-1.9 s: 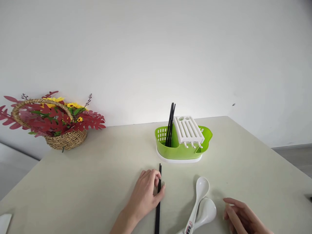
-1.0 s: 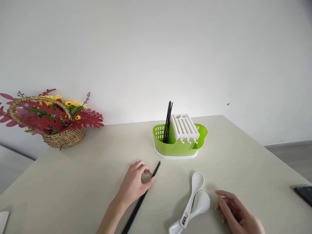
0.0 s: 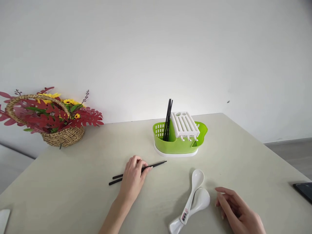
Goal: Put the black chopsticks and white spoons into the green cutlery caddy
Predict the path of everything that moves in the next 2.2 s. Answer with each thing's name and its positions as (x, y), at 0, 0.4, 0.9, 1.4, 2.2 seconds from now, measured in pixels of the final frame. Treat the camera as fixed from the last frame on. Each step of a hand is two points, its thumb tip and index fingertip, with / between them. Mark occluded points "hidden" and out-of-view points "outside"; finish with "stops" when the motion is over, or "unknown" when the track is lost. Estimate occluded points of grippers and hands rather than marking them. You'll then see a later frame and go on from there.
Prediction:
pair of black chopsticks: (138, 172) (139, 173) (138, 169) (129, 166) (140, 175)
left hand: (149, 166)/(147, 168) (150, 166)/(146, 170) (146, 163)/(145, 165) (137, 159)/(138, 165) (138, 157)/(142, 169)

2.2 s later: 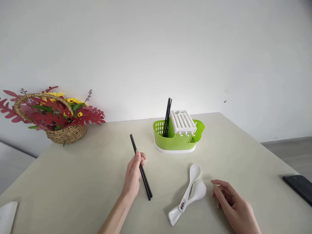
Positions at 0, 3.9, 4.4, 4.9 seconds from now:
pair of black chopsticks: (141, 168) (172, 180) (174, 180) (175, 178)
left hand: (139, 152)/(143, 163) (158, 163)/(166, 169) (160, 163)/(168, 169) (161, 162)/(164, 166)

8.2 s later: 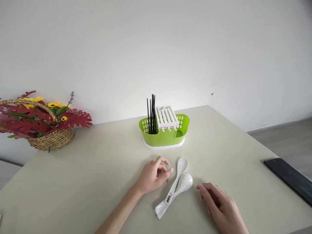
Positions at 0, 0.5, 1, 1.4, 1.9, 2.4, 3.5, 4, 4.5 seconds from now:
white spoon with label: (176, 180) (176, 179) (178, 174) (178, 171) (176, 174) (155, 124) (141, 128) stops
left hand: (172, 171)/(168, 169) (181, 192)/(175, 174) (177, 180)/(174, 172) (173, 176)/(170, 167) (169, 182)/(166, 169) (143, 149)/(152, 158) (149, 150)/(153, 159) stops
right hand: (200, 189)/(200, 196) (200, 187)/(199, 197) (199, 188)/(199, 196) (203, 184)/(198, 186) (184, 165)/(177, 154) (161, 116)/(160, 99) (138, 129)/(137, 125) (148, 137)/(145, 134) (191, 180)/(186, 173)

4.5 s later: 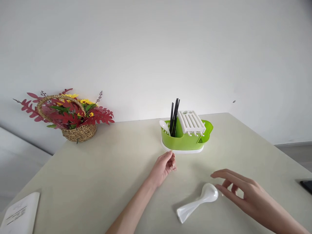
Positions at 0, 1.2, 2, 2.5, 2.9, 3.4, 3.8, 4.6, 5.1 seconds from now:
white spoon: (198, 201) (197, 199) (203, 189) (204, 167) (200, 153) (179, 124) (169, 126) stops
left hand: (173, 151)/(174, 159) (174, 151)/(174, 160) (173, 152)/(175, 160) (176, 154)/(179, 162) (173, 152)/(175, 160) (173, 152)/(175, 161) (174, 153)/(175, 162) (177, 155)/(174, 164) (177, 156)/(175, 164)
right hand: (216, 186)/(209, 178) (209, 197)/(202, 193) (219, 196)/(212, 187) (209, 173)/(208, 169) (205, 158)/(204, 153) (182, 122)/(185, 120) (168, 125)/(176, 132) (159, 131)/(162, 122) (188, 133)/(187, 135)

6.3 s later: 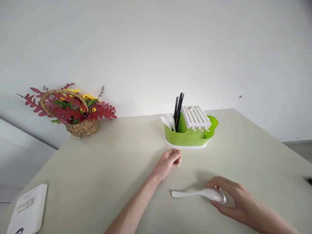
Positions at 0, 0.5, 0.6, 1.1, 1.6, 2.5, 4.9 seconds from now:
white spoon: (199, 193) outside outside outside outside outside hidden
left hand: (182, 151)/(179, 159) (181, 151)/(179, 160) (179, 149)/(178, 159) (180, 151)/(180, 160) (180, 203)/(182, 215) outside unknown
right hand: (213, 198)/(207, 194) (205, 201)/(202, 194) (194, 233)/(190, 217) outside (201, 215)/(197, 215) (202, 218)/(196, 217) (75, 219)/(64, 225)

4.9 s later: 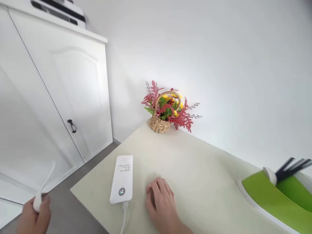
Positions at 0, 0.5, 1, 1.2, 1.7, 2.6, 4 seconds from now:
white spoon: hidden (235, 224) outside outside (299, 179) (285, 180) outside
green cutlery caddy: (280, 198) (280, 198) (280, 198) (280, 198) (280, 198) (280, 198) outside
right hand: (153, 194)/(148, 193) outside outside outside (310, 181)/(295, 179) (296, 184)/(293, 190) outside

